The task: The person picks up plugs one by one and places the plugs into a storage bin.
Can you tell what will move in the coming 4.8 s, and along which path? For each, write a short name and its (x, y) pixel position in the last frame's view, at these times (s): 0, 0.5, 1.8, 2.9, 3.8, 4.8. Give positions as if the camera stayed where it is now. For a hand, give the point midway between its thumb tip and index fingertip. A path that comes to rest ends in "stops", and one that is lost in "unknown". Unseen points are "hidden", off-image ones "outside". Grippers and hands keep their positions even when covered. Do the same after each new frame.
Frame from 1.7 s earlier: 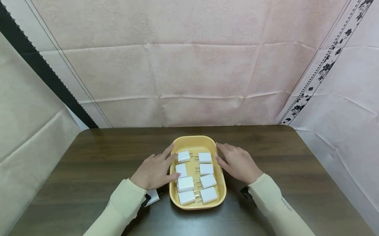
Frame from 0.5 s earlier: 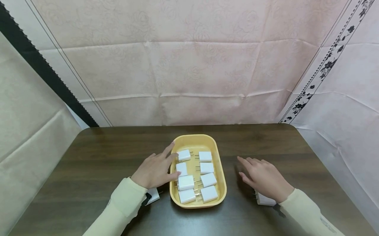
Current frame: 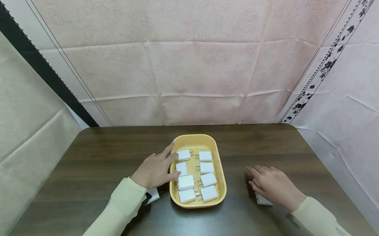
white plug adapter: (264, 201) (264, 201) (264, 197) (264, 200) (255, 196) (248, 193)
right hand: (248, 175) (252, 181) (258, 196) (261, 202) (249, 195) (240, 191)

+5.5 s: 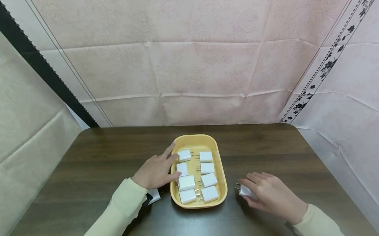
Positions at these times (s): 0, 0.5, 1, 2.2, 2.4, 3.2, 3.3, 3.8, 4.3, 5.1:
white plug adapter: (246, 191) (245, 186) (240, 181) (224, 173) (219, 173) (209, 178) (209, 178) stops
right hand: (240, 188) (239, 183) (234, 178) (218, 172) (214, 172) (204, 178) (203, 178) (203, 180) stops

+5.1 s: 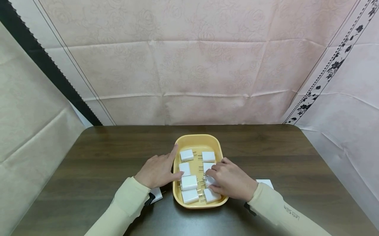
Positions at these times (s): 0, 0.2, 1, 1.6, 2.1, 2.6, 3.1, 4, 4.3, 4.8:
white plug adapter: (156, 195) (156, 195) (156, 195) (156, 195) (156, 195) (156, 195) (154, 194) (155, 192) (155, 192) (157, 182)
left hand: (179, 158) (179, 158) (180, 158) (178, 159) (170, 157) (164, 184) (158, 194) (159, 194) (158, 193) (160, 181)
right hand: (208, 181) (206, 179) (212, 160) (217, 155) stops

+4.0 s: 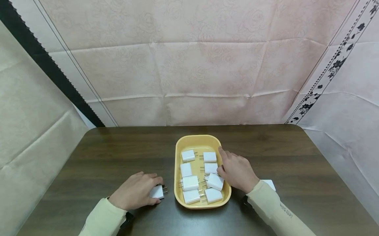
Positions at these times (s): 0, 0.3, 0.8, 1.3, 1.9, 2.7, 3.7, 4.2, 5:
white plug adapter: (156, 192) (156, 192) (158, 182) (165, 173) (178, 166) (187, 164) (187, 166) stops
left hand: (160, 194) (160, 193) (161, 181) (169, 171) (182, 165) (191, 164) (191, 167) (191, 168) (183, 157)

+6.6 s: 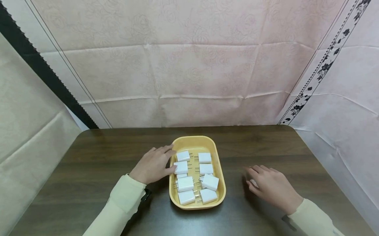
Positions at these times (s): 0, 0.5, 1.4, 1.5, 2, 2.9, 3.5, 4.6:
white plug adapter: (254, 184) (258, 185) (256, 186) (256, 186) (254, 185) (245, 174) (237, 167) (211, 159)
right hand: (247, 175) (255, 183) (254, 186) (254, 186) (250, 185) (242, 173) (235, 167) (208, 161)

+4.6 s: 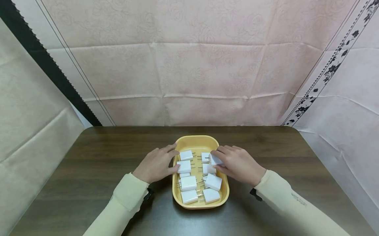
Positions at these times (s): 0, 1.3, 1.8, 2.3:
right hand: (212, 161) (205, 165) stops

